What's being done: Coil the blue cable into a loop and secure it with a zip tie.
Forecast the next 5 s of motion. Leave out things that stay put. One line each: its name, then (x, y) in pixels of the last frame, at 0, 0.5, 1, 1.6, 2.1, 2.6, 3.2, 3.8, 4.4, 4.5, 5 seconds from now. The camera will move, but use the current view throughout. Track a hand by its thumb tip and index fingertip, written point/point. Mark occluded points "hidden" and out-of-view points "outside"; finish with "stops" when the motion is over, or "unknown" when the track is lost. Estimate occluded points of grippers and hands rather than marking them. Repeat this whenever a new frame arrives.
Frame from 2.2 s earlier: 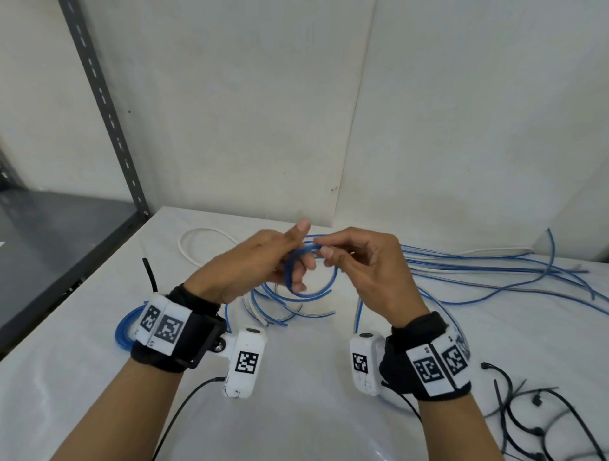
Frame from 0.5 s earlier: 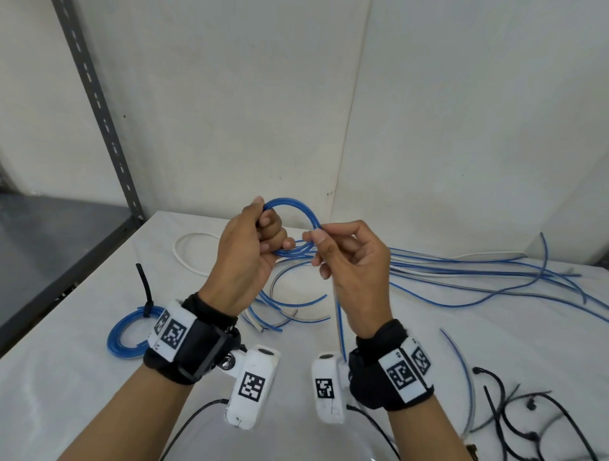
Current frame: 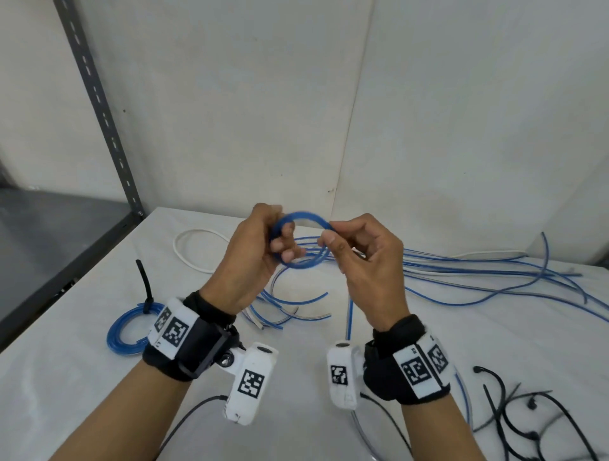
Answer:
blue cable: (302, 240) (293, 227) (308, 266) (300, 232) (289, 234) (300, 238) (296, 246) (298, 264) (309, 247) (309, 253) (286, 236)
left hand: (283, 210)/(289, 237) (266, 191)/(263, 221) (301, 221)/(298, 259) (275, 203)/(279, 232) (269, 194)/(264, 225) (277, 216)/(281, 239) (280, 207)/(270, 232) (294, 214)/(283, 249) (289, 208)/(296, 246) (296, 213)/(297, 253) (272, 189)/(264, 227)
right hand: (327, 234)/(332, 235) (331, 230)/(329, 222) (321, 248)/(315, 240) (329, 230)/(329, 219) (337, 233)/(336, 224) (330, 234)/(328, 226) (330, 234)/(327, 227) (322, 246)/(312, 230) (334, 235)/(329, 224) (332, 238)/(327, 229) (336, 229)/(332, 218)

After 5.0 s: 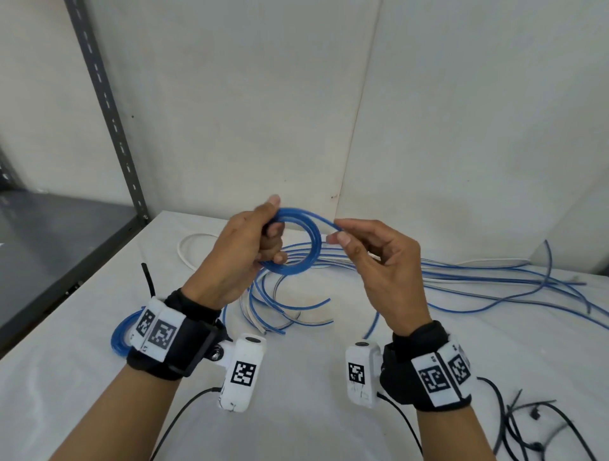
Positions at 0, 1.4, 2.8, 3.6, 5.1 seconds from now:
blue cable: (290, 241) (313, 237) (295, 273) (312, 280) (332, 243)
left hand: (277, 196)/(269, 232) (295, 217)/(301, 235) (305, 227)/(286, 261) (310, 236)/(309, 271) (308, 237)/(314, 239)
right hand: (339, 236)/(336, 225) (338, 239)/(350, 238) (337, 260)/(339, 256) (330, 261)/(325, 249) (358, 240)/(361, 221)

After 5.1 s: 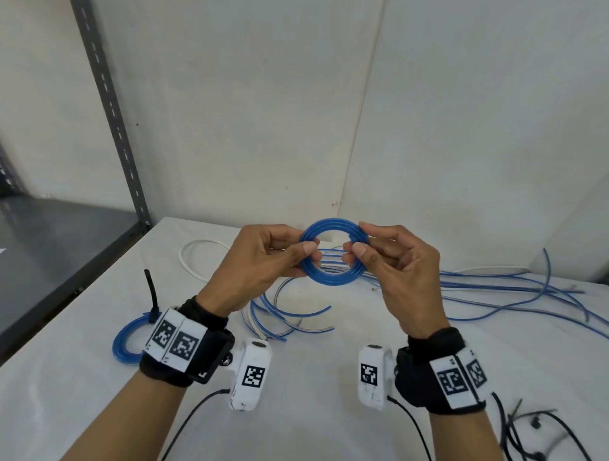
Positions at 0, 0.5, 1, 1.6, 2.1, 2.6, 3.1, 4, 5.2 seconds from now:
blue cable: (334, 251) (322, 284) (313, 293) (308, 292) (346, 322) (397, 360) (389, 376) (307, 275) (312, 284)
black zip tie: hidden hidden hidden hidden hidden hidden (490, 391) (339, 242) (332, 257)
left hand: (311, 246)/(316, 247) (317, 268)/(321, 255) (316, 279)/(316, 270) (307, 272)/(307, 273) (346, 278)/(350, 310) (403, 320)/(399, 348) (397, 336)/(390, 366) (299, 245)/(307, 268) (315, 250)/(313, 265)
right hand: (359, 249)/(362, 230) (338, 273)/(336, 258) (327, 279)/(318, 267) (319, 278)/(309, 254) (364, 312)/(356, 289) (431, 342)/(427, 333) (489, 398)/(493, 391) (321, 277)/(320, 278) (340, 259)/(329, 269)

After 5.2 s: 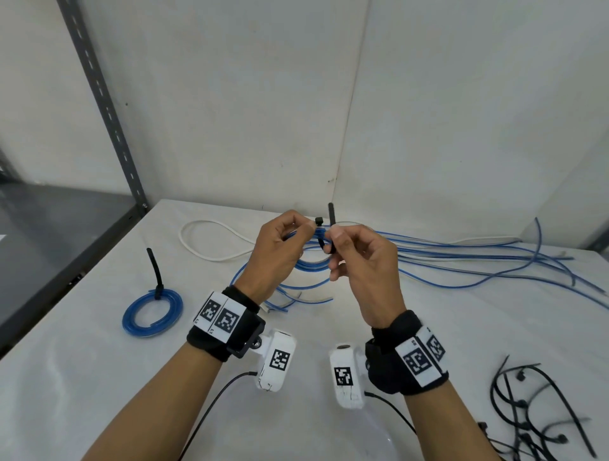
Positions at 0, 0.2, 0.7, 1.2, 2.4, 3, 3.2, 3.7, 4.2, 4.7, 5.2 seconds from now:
blue cable: (310, 255) (311, 258) (312, 257) (310, 256) (321, 266) (324, 271) (325, 272) (329, 284) (332, 294) (338, 292) (345, 301)
black zip tie: (329, 228) (322, 239) (324, 239) (323, 238) (335, 244) (342, 242) (342, 242) (349, 242) (358, 242) (366, 242) (371, 246)
left hand: (313, 222)/(312, 237) (313, 224)/(313, 238) (312, 224)/(314, 237) (311, 222)/(318, 226) (328, 240)/(326, 250) (331, 242)/(337, 246) (329, 243)/(336, 247) (333, 252)/(341, 263) (335, 262)/(340, 270) (353, 253)/(343, 271) (360, 262)/(352, 277)
right hand: (337, 229)/(326, 239) (330, 240)/(332, 258) (331, 238)/(334, 258) (331, 239)/(331, 256) (340, 238)/(332, 233) (347, 234)/(341, 233) (347, 232)/(342, 233) (360, 223)/(358, 226) (372, 219)/(369, 221) (383, 217)/(380, 218) (384, 218)/(382, 218)

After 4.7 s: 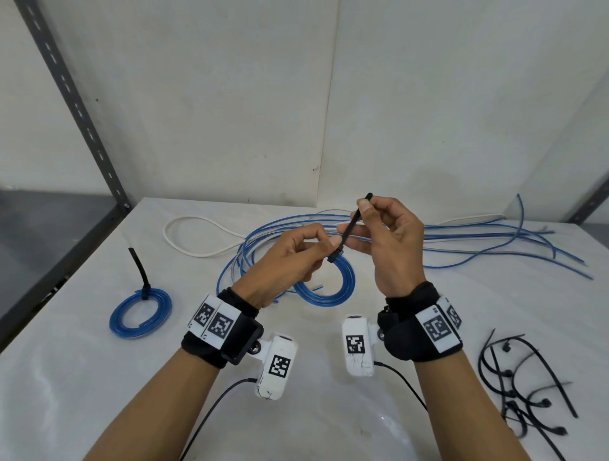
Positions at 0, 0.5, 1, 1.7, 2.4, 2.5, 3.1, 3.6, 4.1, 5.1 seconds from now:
gray cable coil with zip tie: hidden hidden hidden (145, 313) (116, 326) stops
blue cable: hidden hidden hidden (208, 296) (208, 296) (220, 278) (275, 183) (323, 75) (367, 81) (276, 170)
left hand: (338, 239)/(329, 258) (345, 248)/(337, 263) (321, 266)/(325, 260) (150, 346)/(147, 316) (205, 301)/(200, 295) (225, 283)/(220, 283) (236, 190)/(245, 204) (196, 133)/(215, 147) (248, 165)/(239, 181) (240, 183)/(251, 203)
right hand: (365, 201)/(363, 202) (367, 202)/(365, 203) (361, 199)/(356, 200) (154, 257)/(145, 257) (227, 265)/(234, 257) (248, 275)/(260, 263) (271, 214)/(309, 192) (395, 200)/(388, 203) (384, 193)/(408, 196) (312, 210)/(312, 209)

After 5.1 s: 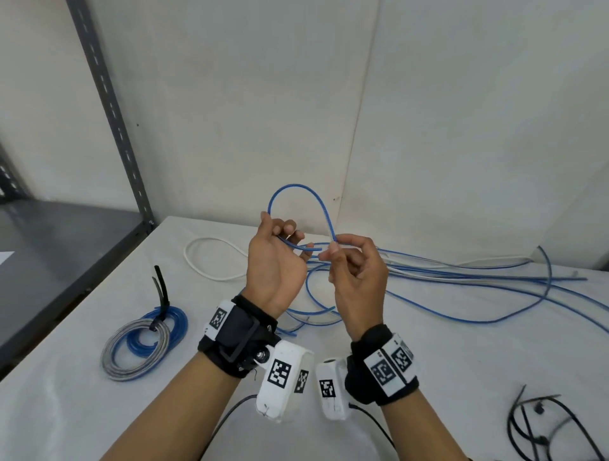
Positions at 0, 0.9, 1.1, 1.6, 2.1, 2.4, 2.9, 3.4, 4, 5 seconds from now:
blue cable: (303, 204) (312, 276) (311, 271) (325, 281) (331, 269) (332, 261) (327, 264) (325, 276) (315, 246) (306, 246)
left hand: (265, 213)/(275, 234) (337, 282)/(332, 273) (333, 259)/(334, 254) (328, 264)/(322, 261) (325, 253)/(323, 253) (323, 246)/(324, 249) (320, 249)/(322, 248) (326, 229)/(324, 266) (298, 213)/(302, 236) (298, 205)/(284, 235)
right hand: (335, 244)/(335, 243) (337, 257)/(340, 257) (339, 249)/(339, 250) (337, 262)/(332, 257) (357, 244)/(356, 240) (354, 245)/(353, 240) (355, 246)/(352, 241) (341, 258)/(332, 249) (343, 240)/(339, 231) (345, 244)/(347, 246)

